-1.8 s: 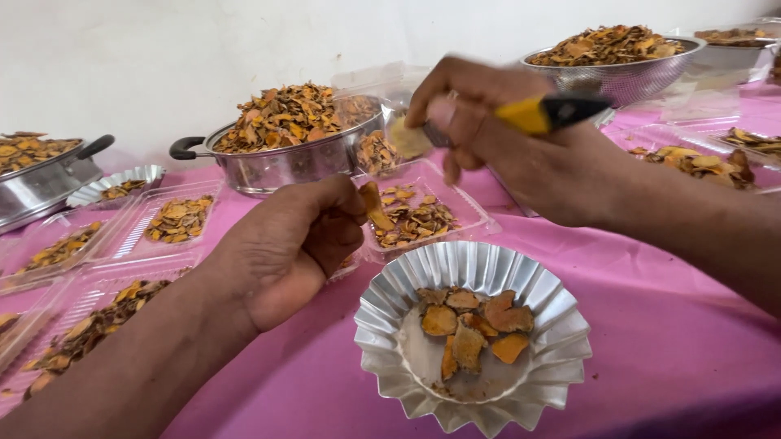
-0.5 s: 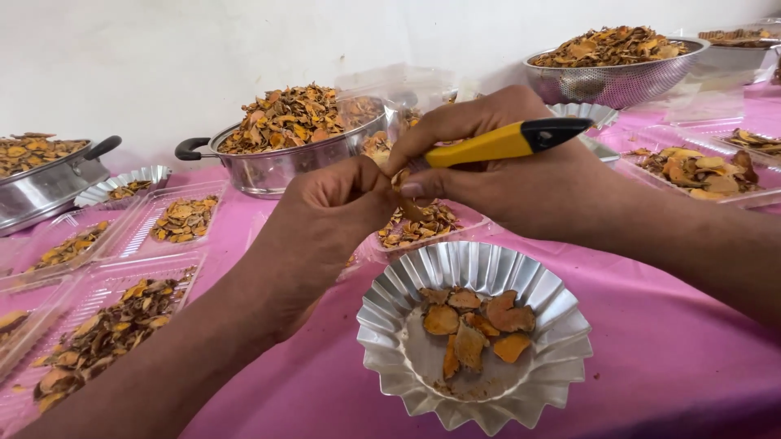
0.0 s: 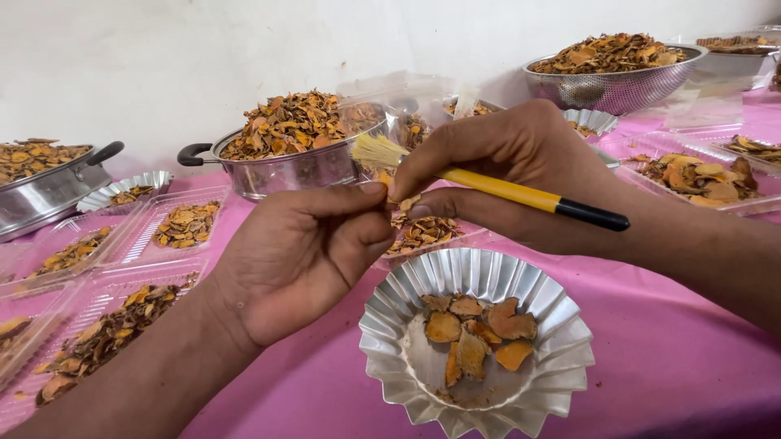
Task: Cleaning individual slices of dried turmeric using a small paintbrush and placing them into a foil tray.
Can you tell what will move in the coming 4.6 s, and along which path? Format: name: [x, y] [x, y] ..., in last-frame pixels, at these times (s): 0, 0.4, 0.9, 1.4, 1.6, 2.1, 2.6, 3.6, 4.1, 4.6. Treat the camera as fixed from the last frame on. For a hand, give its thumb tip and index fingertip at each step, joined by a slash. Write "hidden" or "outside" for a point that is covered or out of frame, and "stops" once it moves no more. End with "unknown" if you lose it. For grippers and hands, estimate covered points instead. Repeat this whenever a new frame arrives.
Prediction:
yellow and black paintbrush: [482, 183] [512, 121] [502, 192] [510, 163] [508, 119] [464, 208] [479, 133] [454, 179] [493, 172] [500, 170]
long dried turmeric slice: [388, 185] [395, 194] [382, 196] [396, 202] [409, 222] [452, 309] stops
small dried turmeric slice: hidden hidden hidden hidden hidden hidden [409, 175] [382, 185] [374, 187] [371, 186]
left hand: [381, 202]/[391, 191] [381, 196]/[362, 210] [374, 201]/[359, 213] [401, 207]/[390, 230] [412, 220]/[397, 244] [427, 267]/[425, 275] [388, 202]/[401, 221] [380, 195]/[352, 214] [379, 200]/[338, 222] [368, 200]/[362, 201]
right hand: [409, 205]/[392, 199] [432, 171]/[408, 136] [439, 217]/[428, 219] [449, 187]/[447, 183] [456, 148]/[439, 158] [457, 222]/[455, 227] [417, 172]/[428, 177] [409, 186]/[406, 174] [408, 149]/[419, 179] [417, 153]/[426, 178]

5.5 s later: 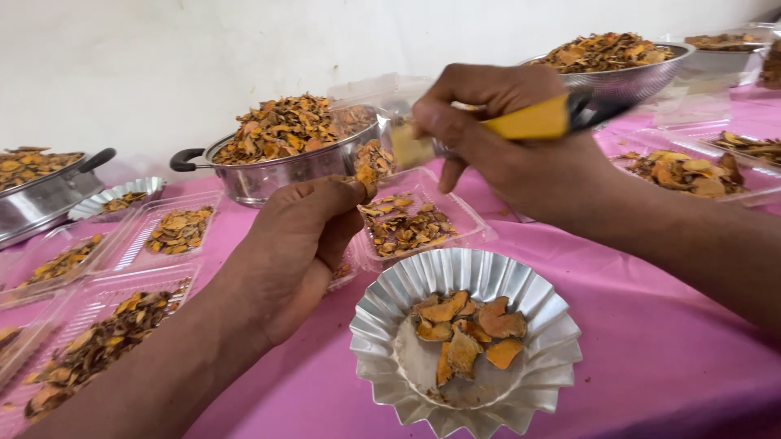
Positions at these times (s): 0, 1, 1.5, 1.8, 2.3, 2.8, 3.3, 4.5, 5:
yellow and black paintbrush: [506, 126] [493, 142] [512, 159] [483, 171] [413, 193] [434, 164] [451, 185] [479, 149] [502, 146]
small dried turmeric slice: [367, 179] [386, 200] [373, 184] [344, 161] [448, 334] stops
curled dried turmeric slice: hidden hidden hidden hidden hidden [382, 195] [389, 218] [362, 194] [367, 189]
left hand: [366, 189]/[356, 199] [375, 207]/[358, 204] [372, 193]/[355, 208] [347, 180]/[333, 204] [386, 255]/[393, 265] [362, 193]/[365, 219] [383, 206]/[374, 224] [359, 197]/[331, 210] [356, 199]/[339, 207]
right hand: [414, 122]/[416, 147] [410, 139]/[394, 119] [416, 168]/[426, 185] [414, 182]/[416, 195] [423, 189]/[415, 198] [389, 202]/[402, 205] [398, 228]/[419, 234] [414, 154]/[421, 188] [413, 137]/[401, 162]

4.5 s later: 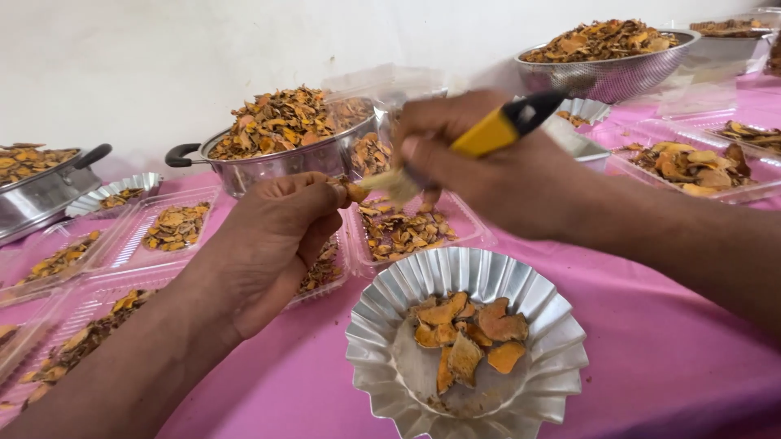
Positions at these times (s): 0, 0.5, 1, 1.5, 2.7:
yellow and black paintbrush: [470, 143] [493, 140] [503, 139] [436, 187] [525, 76]
curled dried turmeric slice: [353, 191] [357, 186] [368, 202] [367, 215] [423, 282]
left hand: [349, 195]/[321, 208] [346, 196]/[328, 205] [354, 209]/[336, 223] [363, 207]/[355, 217] [400, 250]/[398, 247]
right hand: [402, 150]/[411, 184] [401, 132]/[389, 158] [413, 164]/[408, 202] [374, 221]/[374, 212] [446, 91]/[420, 97]

